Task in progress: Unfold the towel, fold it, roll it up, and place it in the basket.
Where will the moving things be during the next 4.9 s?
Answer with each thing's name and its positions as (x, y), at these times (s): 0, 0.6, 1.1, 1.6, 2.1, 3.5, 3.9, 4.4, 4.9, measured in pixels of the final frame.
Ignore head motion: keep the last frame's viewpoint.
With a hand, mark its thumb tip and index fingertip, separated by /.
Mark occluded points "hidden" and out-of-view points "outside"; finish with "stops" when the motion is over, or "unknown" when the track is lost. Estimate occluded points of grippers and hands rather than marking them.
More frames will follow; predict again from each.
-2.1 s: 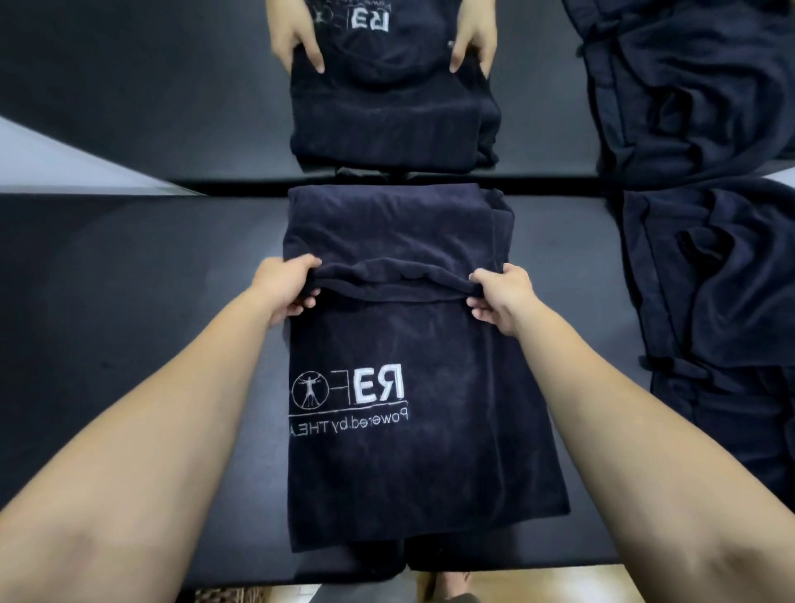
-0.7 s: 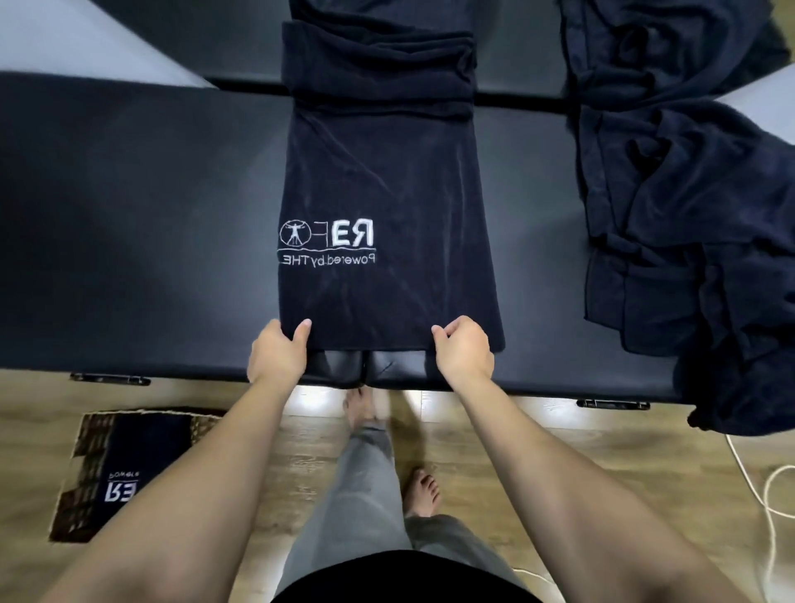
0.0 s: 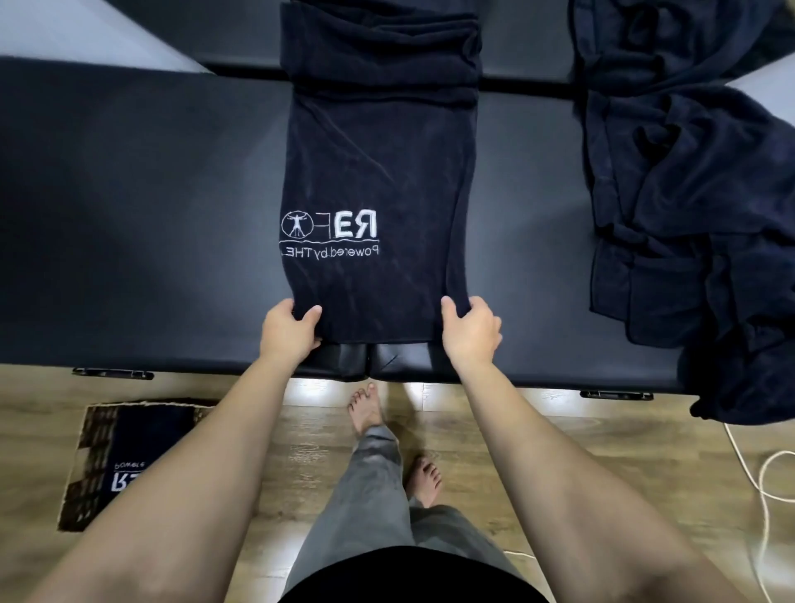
navy towel with white logo: (379, 199) (389, 203) (383, 197) (380, 213) (384, 242) (389, 227) stops
left hand: (317, 306)/(313, 311) (303, 316)/(295, 326) (302, 309)/(303, 309) (305, 337)/(308, 336) (310, 370)/(315, 368) (304, 305)/(306, 326) (320, 328)/(314, 313) (332, 355)/(334, 314) (331, 308)/(312, 328)
right hand: (449, 300)/(458, 312) (439, 318)/(472, 316) (454, 298)/(455, 300) (453, 315)/(471, 338) (463, 349)/(478, 380) (468, 305)/(488, 330) (476, 312)/(469, 309) (444, 357)/(452, 312) (447, 307)/(458, 308)

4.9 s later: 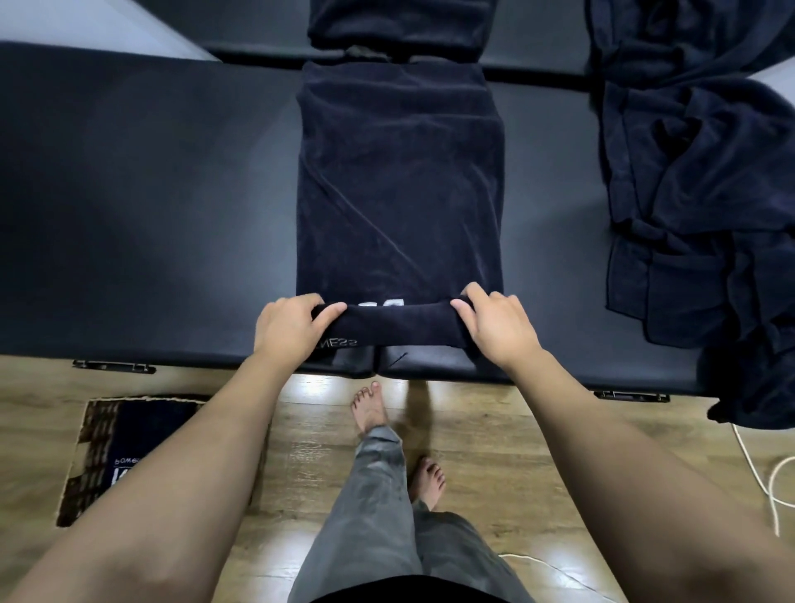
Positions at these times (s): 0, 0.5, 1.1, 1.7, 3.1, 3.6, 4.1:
left hand: (339, 300)/(319, 321) (369, 332)/(358, 313) (352, 296)/(330, 308) (377, 301)/(361, 312) (385, 271)/(359, 285) (388, 301)/(369, 284) (392, 248)/(374, 266)
right hand: (459, 301)/(470, 302) (435, 330)/(462, 307) (443, 301)/(464, 323) (445, 315)/(462, 328) (423, 310)/(451, 285) (434, 267)/(451, 278) (419, 305)/(444, 266)

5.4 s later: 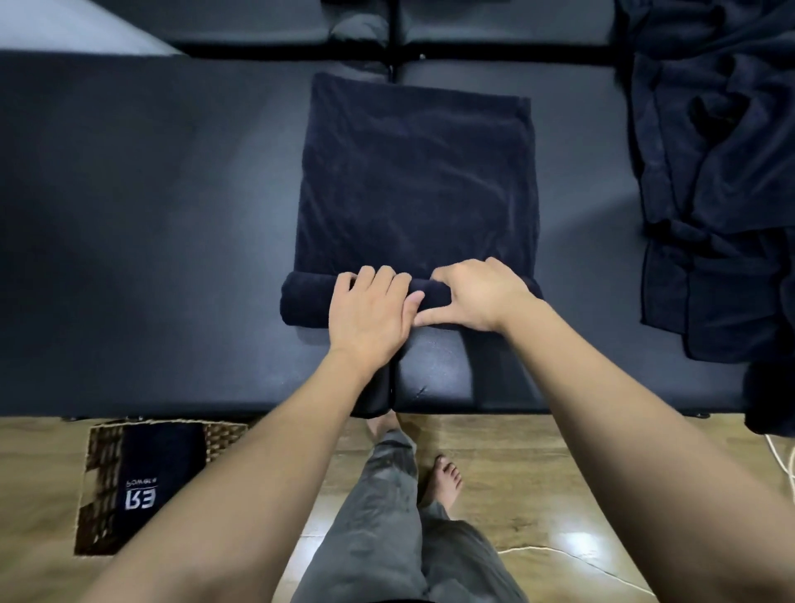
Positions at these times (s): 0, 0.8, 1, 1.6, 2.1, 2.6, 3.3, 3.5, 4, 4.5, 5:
navy towel with white logo: (416, 214) (410, 220) (416, 221) (421, 217) (430, 222) (433, 238) (425, 232) (426, 232) (426, 216) (420, 199) (423, 183)
left hand: (407, 289)/(389, 292) (402, 300)/(390, 277) (403, 290)/(387, 278) (415, 234)/(391, 260) (413, 249)/(387, 260) (417, 231)/(398, 258) (413, 218)/(391, 249) (415, 205)/(394, 231) (413, 201)/(396, 218) (407, 199)/(397, 193) (407, 145)/(399, 178)
right hand: (412, 312)/(448, 301) (435, 246)/(452, 277) (440, 248)/(452, 274) (445, 259)/(460, 271) (451, 231)/(459, 256) (462, 257)/(468, 267) (447, 217)/(458, 240) (439, 245)/(453, 233) (449, 193)/(457, 212) (444, 169)/(453, 195) (440, 162)/(446, 163)

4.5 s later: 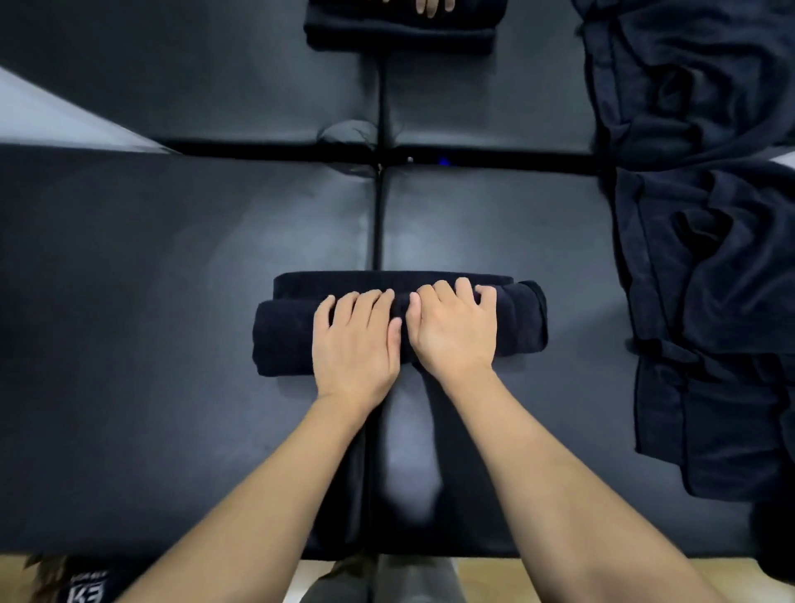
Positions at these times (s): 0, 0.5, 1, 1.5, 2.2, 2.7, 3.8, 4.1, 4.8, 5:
navy towel with white logo: (401, 317) (405, 300) (411, 277) (405, 262) (404, 300) (347, 330) outside outside outside outside
left hand: (387, 321)/(378, 308) (389, 264)/(380, 292) (394, 246)/(383, 273) (395, 237)/(382, 256) (399, 258)/(380, 305) (311, 271)/(353, 299) outside outside outside outside
right hand: (426, 291)/(437, 312) (423, 282)/(430, 278) (423, 283)/(435, 261) (422, 232)/(427, 243) (427, 269)/(464, 257) (352, 246)/(369, 260) outside outside outside outside

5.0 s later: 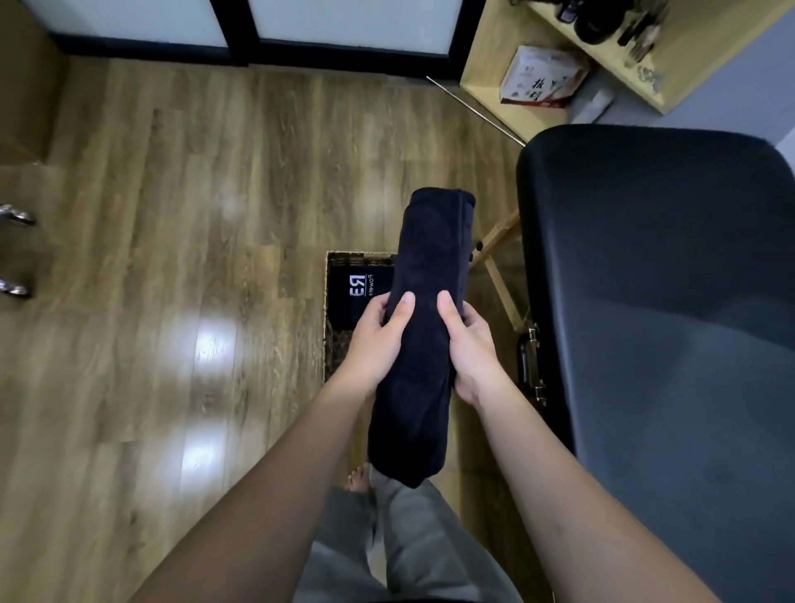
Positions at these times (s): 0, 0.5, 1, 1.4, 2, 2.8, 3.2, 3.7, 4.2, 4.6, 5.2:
navy towel with white logo: (422, 336) (391, 313) (398, 316) (402, 327) (378, 335) (371, 340) (373, 336) stops
left hand: (418, 296)/(411, 300) (391, 340)/(383, 310) (391, 337)/(400, 297) (391, 343)/(400, 314) (362, 351)/(374, 319) (344, 356)/(352, 322) (344, 342)/(349, 322) (340, 332)/(353, 311) (352, 332)/(350, 306) (339, 330)/(343, 317) (353, 334)/(340, 319)
right hand: (438, 297)/(431, 299) (416, 297)/(417, 300) (422, 314)/(418, 316) (417, 326)/(413, 329) (383, 338)/(387, 346) (398, 349)/(390, 354) (403, 347)/(396, 357) (402, 340)/(395, 345) (405, 342)/(396, 349) (412, 341)/(408, 348) (417, 332)/(407, 346)

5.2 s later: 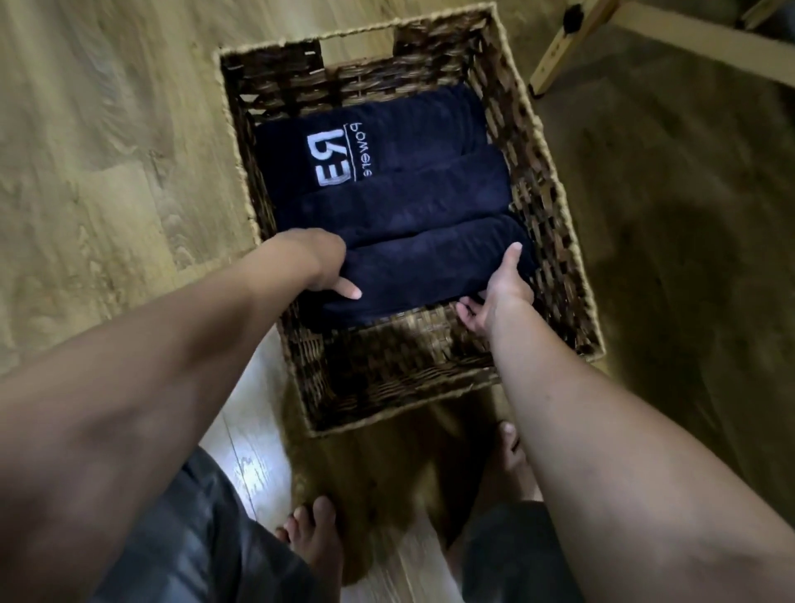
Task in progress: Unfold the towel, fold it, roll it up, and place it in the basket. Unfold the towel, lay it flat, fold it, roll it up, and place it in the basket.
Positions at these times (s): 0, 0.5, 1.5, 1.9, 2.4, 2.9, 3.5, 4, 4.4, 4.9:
left hand: (364, 293)/(323, 270) (348, 285)/(327, 260) (409, 157)/(376, 84) unknown
right hand: (507, 239)/(486, 278) (504, 244)/(494, 273) (503, 117)/(519, 146) unknown

